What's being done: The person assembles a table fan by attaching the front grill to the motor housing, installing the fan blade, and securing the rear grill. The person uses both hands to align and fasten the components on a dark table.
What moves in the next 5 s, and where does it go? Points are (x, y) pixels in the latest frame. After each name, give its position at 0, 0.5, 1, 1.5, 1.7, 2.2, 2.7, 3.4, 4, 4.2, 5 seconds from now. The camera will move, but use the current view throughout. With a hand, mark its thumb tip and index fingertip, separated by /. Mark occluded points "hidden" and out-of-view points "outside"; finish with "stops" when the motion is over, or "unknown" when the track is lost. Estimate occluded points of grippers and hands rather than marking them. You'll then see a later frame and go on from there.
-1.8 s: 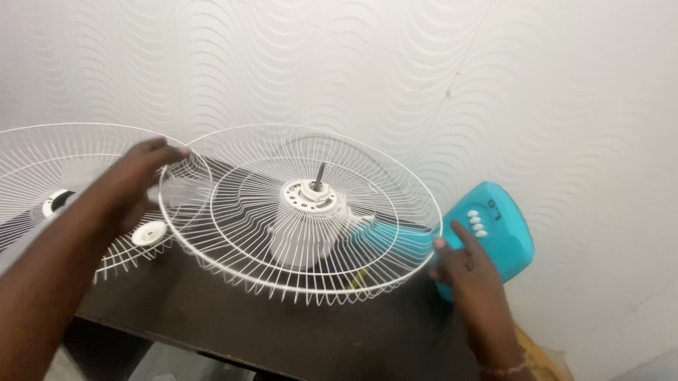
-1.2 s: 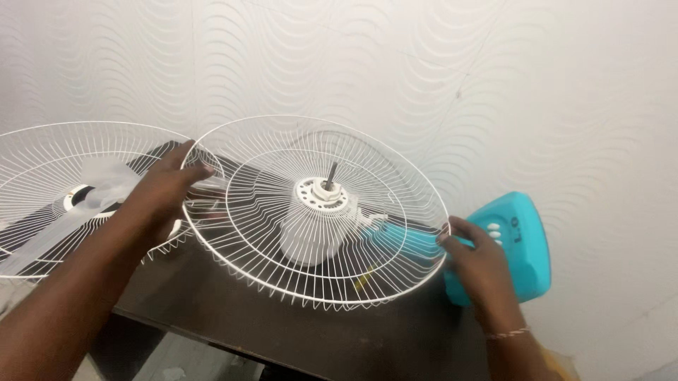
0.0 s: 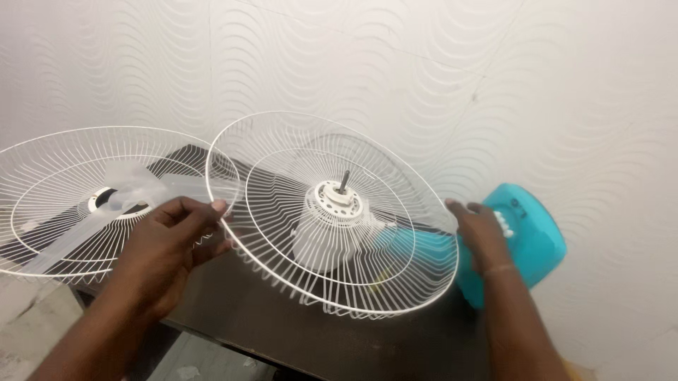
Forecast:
left hand: (219, 206)/(214, 219) (230, 224)/(230, 243) (192, 196)/(189, 203) (209, 190)/(206, 170) (202, 172)/(200, 164) (209, 151)/(204, 145) (204, 158)/(198, 156) (198, 184)/(189, 188) (208, 150)/(198, 159) (215, 163)/(203, 135) (227, 185)/(217, 135)
right hand: (450, 203)/(469, 207) (458, 219)/(457, 218) (445, 207)/(444, 199) (437, 198)/(435, 191) (430, 198)/(428, 192) (430, 208)/(427, 202) (434, 203)/(431, 200) (431, 187)/(422, 186) (437, 195)/(429, 194) (432, 199)/(424, 195) (431, 199)/(428, 197)

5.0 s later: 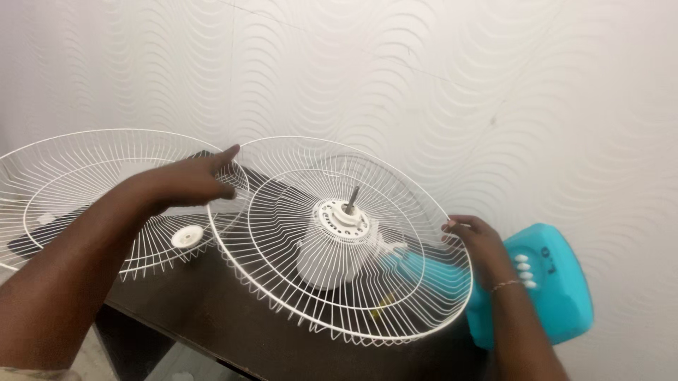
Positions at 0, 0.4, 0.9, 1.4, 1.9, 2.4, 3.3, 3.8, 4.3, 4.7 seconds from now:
left hand: (239, 197)/(233, 145) (248, 221)/(230, 161) (337, 225)/(345, 205) (325, 229)/(334, 202) (325, 235)/(346, 193) (325, 234)/(342, 198) (324, 234)/(337, 187) (325, 235)/(343, 188) (325, 234)/(336, 194) (326, 234)/(334, 199)
right hand: (451, 224)/(447, 220) (426, 212)/(435, 197) (348, 231)/(358, 206) (352, 229)/(357, 201) (340, 234)/(366, 213) (346, 237)/(361, 197) (346, 239)/(361, 210) (349, 240)/(364, 222) (349, 239)/(363, 214) (350, 241)/(366, 223)

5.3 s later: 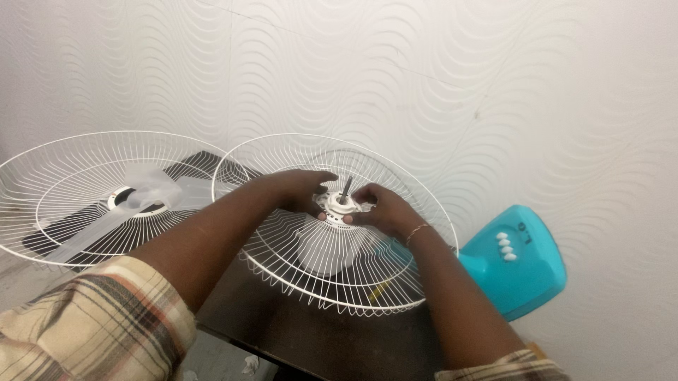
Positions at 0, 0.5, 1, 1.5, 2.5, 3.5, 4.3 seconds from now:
left hand: (323, 220)/(332, 182) (323, 220)/(324, 201) (323, 222)/(335, 180) (322, 222)/(330, 185) (324, 221)/(326, 196) (326, 220)/(329, 191) (329, 207)/(318, 196)
right hand: (344, 223)/(356, 203) (345, 221)/(357, 203) (345, 224)/(356, 201) (345, 223)/(357, 205) (345, 223)/(357, 211) (347, 222)/(352, 189) (344, 221)/(350, 192)

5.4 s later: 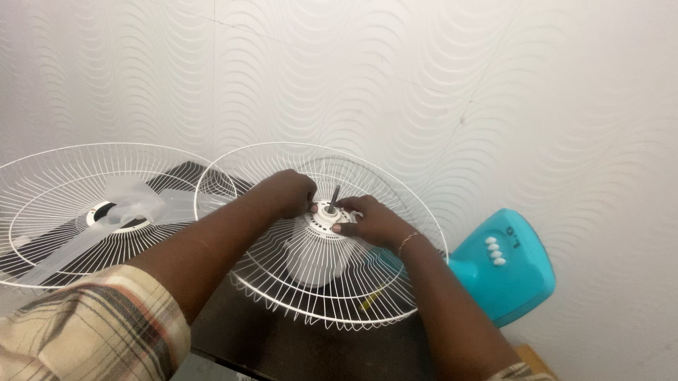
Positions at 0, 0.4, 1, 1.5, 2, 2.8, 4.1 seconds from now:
left hand: (315, 212)/(305, 203) (325, 225)/(301, 205) (317, 211)/(306, 203) (327, 225)/(304, 203) (320, 223)/(306, 206) (333, 231)/(303, 202) (338, 226)/(302, 184)
right hand: (331, 231)/(338, 206) (335, 230)/(346, 218) (338, 230)/(339, 204) (340, 230)/(343, 210) (341, 230)/(346, 218) (336, 229)/(335, 202) (338, 241)/(336, 199)

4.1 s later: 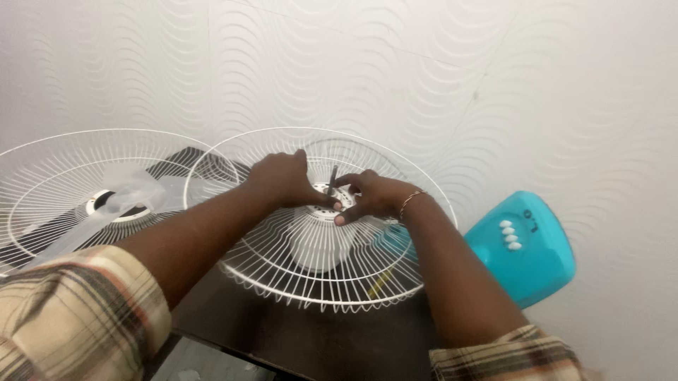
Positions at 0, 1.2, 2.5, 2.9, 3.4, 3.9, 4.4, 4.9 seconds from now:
turquoise fan stand with white motor: (438, 251) (438, 251) (425, 238) (419, 239) stops
left hand: (335, 213)/(296, 171) (260, 150)/(258, 147) (285, 215)/(281, 204) (285, 213)/(282, 202) (287, 212)/(283, 201) (291, 214)/(289, 204) (296, 217)/(294, 206) (291, 218)/(287, 208)
right hand: (335, 229)/(333, 185) (376, 198)/(374, 190) (348, 244)/(348, 244) (345, 238)/(346, 238) (351, 234)/(351, 234) (378, 221)/(377, 221) (387, 223)/(386, 222) (391, 225)/(389, 224)

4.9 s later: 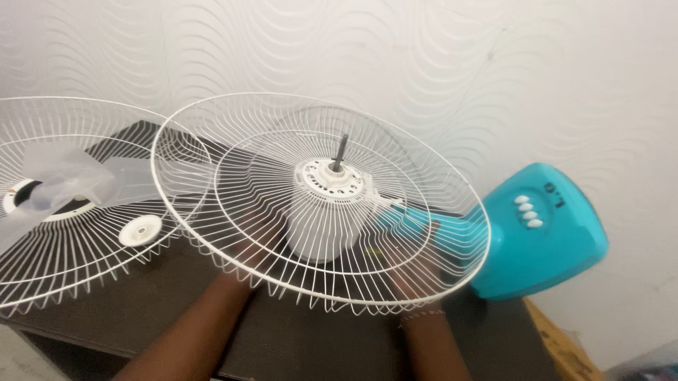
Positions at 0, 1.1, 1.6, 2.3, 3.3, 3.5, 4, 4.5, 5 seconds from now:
white wire rear fan grill: (322, 197) (323, 197) (321, 201) (338, 203) (339, 231) stops
turquoise fan stand with white motor: (452, 232) (455, 234) (452, 237) (465, 245) (479, 275) stops
translucent three-wing fan blade: (59, 188) (59, 188) (59, 188) (59, 188) (49, 206) (48, 201) outside outside (323, 152)
left hand: (291, 212)/(285, 199) (298, 216)/(292, 202) (295, 216)/(290, 202) (260, 263)/(252, 244) (52, 242)/(38, 208) (43, 264)/(36, 234) outside outside (303, 136)/(329, 129)
right hand: (410, 216)/(406, 214) (408, 218)/(405, 216) (409, 221)/(406, 217) (409, 231)/(406, 227) (344, 312)/(350, 302) (336, 315)/(342, 306) (325, 316)/(331, 305) (319, 363)/(321, 360) (560, 322)/(586, 316)

